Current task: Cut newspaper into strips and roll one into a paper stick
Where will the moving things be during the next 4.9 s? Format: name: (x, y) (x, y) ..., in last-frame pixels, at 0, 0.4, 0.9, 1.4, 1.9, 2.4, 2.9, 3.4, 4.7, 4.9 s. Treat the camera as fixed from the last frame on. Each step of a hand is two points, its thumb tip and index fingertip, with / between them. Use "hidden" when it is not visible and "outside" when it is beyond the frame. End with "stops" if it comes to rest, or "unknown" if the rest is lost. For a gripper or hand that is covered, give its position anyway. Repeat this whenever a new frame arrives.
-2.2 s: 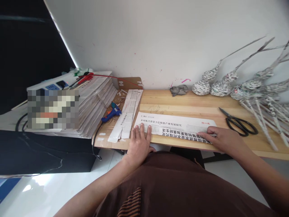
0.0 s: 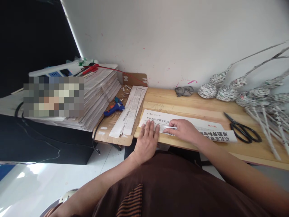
left hand: (158, 142)/(159, 126) (158, 144)/(158, 126) (158, 143)/(158, 126) (157, 147)/(157, 125) (164, 131)/(162, 120) (167, 135)/(163, 125) (167, 134)/(161, 126) stops
right hand: (165, 128)/(172, 130) (165, 128)/(173, 131) (165, 128)/(173, 131) (165, 129)/(172, 130) (165, 129)/(171, 129) (166, 131)/(169, 130) (168, 134)/(169, 131) (167, 135)/(167, 130) (168, 134)/(171, 134) (169, 133)/(174, 134)

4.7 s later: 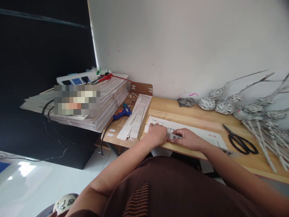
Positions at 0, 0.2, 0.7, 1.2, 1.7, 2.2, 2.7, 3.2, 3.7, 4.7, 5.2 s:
left hand: (170, 138)/(164, 134) (170, 139)/(164, 134) (168, 137)/(162, 130) (160, 135)/(155, 126) (153, 131)/(148, 117) (148, 129)/(146, 117) (146, 136)/(151, 130) (161, 149)/(158, 132) (160, 150)/(155, 132) (159, 151)/(163, 135) (155, 146)/(156, 133)
right hand: (172, 140)/(174, 141) (173, 139)/(177, 141) (174, 140)/(181, 142) (174, 139)/(178, 138) (172, 137)/(176, 137) (173, 136)/(175, 138) (172, 136)/(175, 137) (171, 136)/(174, 137) (171, 135)/(174, 137) (171, 135)/(176, 138) (171, 136)/(177, 139)

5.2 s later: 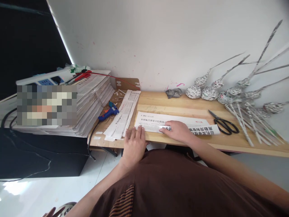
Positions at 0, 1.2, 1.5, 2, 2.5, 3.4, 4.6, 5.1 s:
left hand: (146, 141)/(146, 128) (151, 126)/(149, 126) (151, 128)/(146, 128) (160, 132)/(154, 127) (152, 129)/(147, 127) (140, 127)/(133, 129) (136, 126)/(133, 129) (136, 126)/(133, 129)

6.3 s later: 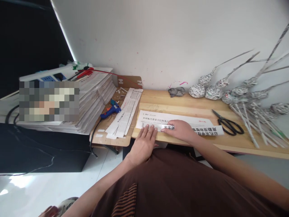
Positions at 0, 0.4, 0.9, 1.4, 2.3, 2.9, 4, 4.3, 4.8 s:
left hand: (157, 144)/(157, 129) (153, 142)/(158, 129) (153, 141)/(158, 129) (150, 139)/(156, 128) (155, 143)/(161, 129) (155, 142)/(165, 129) stops
right hand: (163, 129)/(170, 130) (163, 129)/(168, 129) (163, 129)/(168, 130) (162, 129)/(168, 130) (165, 130)/(173, 131) (175, 132)/(182, 133) (208, 138)/(217, 140) (211, 137)/(226, 143) (213, 137)/(229, 146)

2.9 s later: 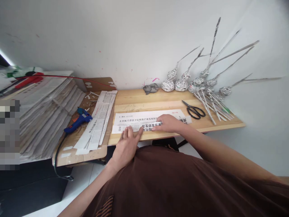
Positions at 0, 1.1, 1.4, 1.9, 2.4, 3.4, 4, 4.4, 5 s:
left hand: (135, 143)/(142, 128) (134, 145)/(142, 128) (135, 145)/(142, 128) (136, 143)/(142, 128) (136, 144)/(142, 129) (135, 144)/(147, 129) (135, 144)/(147, 129) (135, 142)/(146, 128) (146, 143)/(153, 126)
right hand: (151, 129)/(159, 127) (180, 127)/(188, 126) (182, 125)/(194, 127) (184, 124)/(196, 129) (186, 131)/(197, 137) (189, 136)/(200, 141) (190, 138)/(195, 141) (188, 133)/(195, 141) (187, 125)/(194, 135)

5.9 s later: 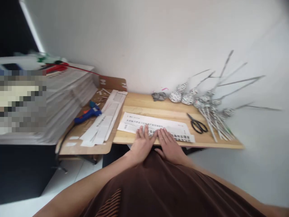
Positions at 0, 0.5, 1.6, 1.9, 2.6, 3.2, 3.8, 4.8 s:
folded newspaper sheet with bold headline: (156, 128) (153, 128) (157, 128) (158, 127) (160, 130) (162, 131) (158, 126) (154, 133)
left hand: (149, 140)/(156, 131) (146, 143)/(158, 132) (144, 145)/(152, 130) (130, 146)/(131, 127) (134, 144)/(137, 137) (145, 155)/(145, 151) (164, 118)/(167, 119) (143, 136)/(148, 124)
right hand: (156, 147)/(157, 131) (189, 152)/(190, 138) (163, 145)/(158, 135) (170, 146)/(167, 134) (184, 148)/(181, 138) (172, 145)/(172, 145) (170, 130)/(160, 117) (170, 132)/(167, 123)

